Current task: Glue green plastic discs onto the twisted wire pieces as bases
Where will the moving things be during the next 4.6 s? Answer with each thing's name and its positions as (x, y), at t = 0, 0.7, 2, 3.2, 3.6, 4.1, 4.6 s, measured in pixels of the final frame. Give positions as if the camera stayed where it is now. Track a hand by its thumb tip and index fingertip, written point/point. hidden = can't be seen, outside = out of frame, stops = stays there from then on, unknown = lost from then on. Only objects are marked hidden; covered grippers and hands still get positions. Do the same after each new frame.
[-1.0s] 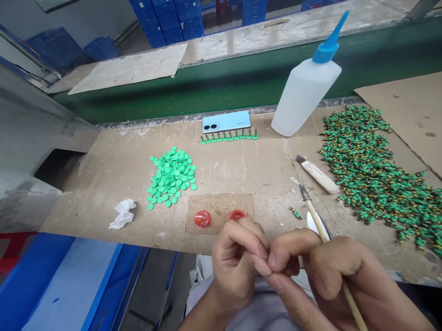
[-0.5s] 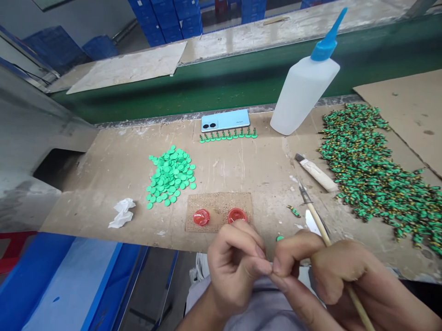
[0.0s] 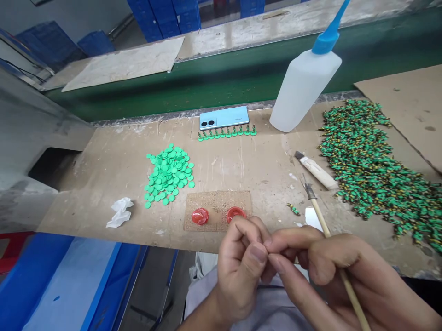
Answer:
wooden-handled glue brush: hidden (330, 263) hidden (324, 272) (321, 271) (363, 272) (354, 255)
left hand: (258, 247)/(258, 259) (262, 243)/(258, 254) (270, 279)/(267, 281) (256, 260)/(254, 268) (258, 256)/(260, 269) (258, 249)/(272, 253) (257, 230)/(281, 220)

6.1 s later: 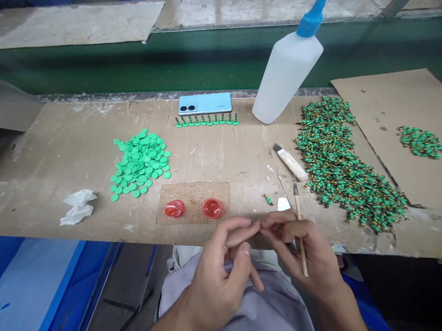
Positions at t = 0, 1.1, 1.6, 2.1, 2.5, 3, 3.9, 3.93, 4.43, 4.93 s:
wooden-handled glue brush: (300, 225) (314, 232) (316, 231) (316, 233) (310, 229) (323, 236) (303, 228) (303, 228) (313, 230) (348, 255)
left hand: (249, 241)/(251, 229) (247, 238)/(247, 229) (245, 232)/(250, 225) (250, 237)/(257, 225) (253, 243)/(256, 233) (249, 239)/(254, 229) (254, 253)/(255, 241) (254, 254)/(256, 241) (257, 240)/(239, 231) (252, 238)/(234, 237)
right hand: (269, 232)/(284, 246) (277, 237)/(290, 249) (281, 240)/(289, 241) (279, 239)/(287, 240) (276, 237)/(288, 243) (279, 239)/(301, 251) (273, 233)/(287, 244) (273, 233)/(287, 244) (279, 237)/(286, 236) (331, 256)/(293, 233)

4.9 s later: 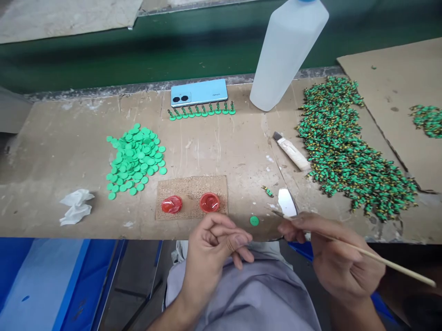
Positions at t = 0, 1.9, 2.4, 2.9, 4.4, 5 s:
wooden-handled glue brush: (352, 247) hidden hidden (272, 192) (229, 191) (240, 187)
green plastic disc: (254, 221) (252, 224) (248, 230) (243, 237) hidden hidden
left hand: (250, 232)/(232, 232) (254, 230)/(252, 224) (256, 233)/(253, 226) (247, 240)/(246, 233) (240, 234)/(247, 230) (244, 236)/(246, 230)

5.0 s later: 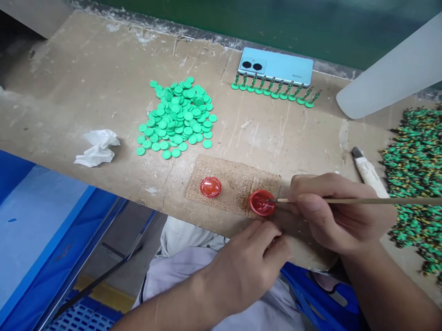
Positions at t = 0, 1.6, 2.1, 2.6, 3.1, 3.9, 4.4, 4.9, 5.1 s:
wooden-handled glue brush: (359, 200) (397, 302) (396, 302) (354, 327) (409, 327) (378, 323) (363, 321) (407, 326) (407, 326)
right hand: (290, 198)/(285, 204) (343, 271)/(335, 273) (338, 267)/(327, 269) (304, 279)/(305, 291) (346, 290)/(328, 280) (312, 276)/(307, 277) (314, 281)/(304, 274) (354, 290)/(335, 283) (343, 284)/(324, 275)

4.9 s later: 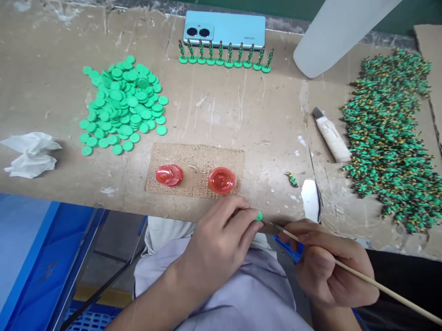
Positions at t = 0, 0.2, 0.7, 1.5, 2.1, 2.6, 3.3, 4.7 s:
wooden-handled glue brush: (352, 270) (353, 271) (351, 269) (308, 253) (273, 239) (271, 236) (269, 233) (259, 220)
left hand: (256, 220)/(260, 219) (256, 220)/(260, 218) (256, 220)/(260, 218) (258, 220)/(260, 222) (246, 223)/(257, 222) (242, 223)/(256, 224) (242, 225)/(255, 222) (247, 227)/(259, 225)
right hand: (310, 249)/(295, 246) (302, 245)/(287, 240) (299, 245)/(288, 239) unknown

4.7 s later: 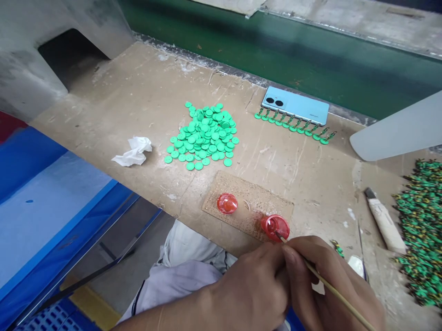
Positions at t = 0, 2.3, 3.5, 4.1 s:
wooden-handled glue brush: (326, 284) outside hidden outside
left hand: (292, 281)/(302, 284) (300, 277)/(302, 279) (300, 277)/(305, 281) (299, 273)/(304, 280)
right hand: (289, 252)/(281, 253) (356, 323)/(337, 328) unknown

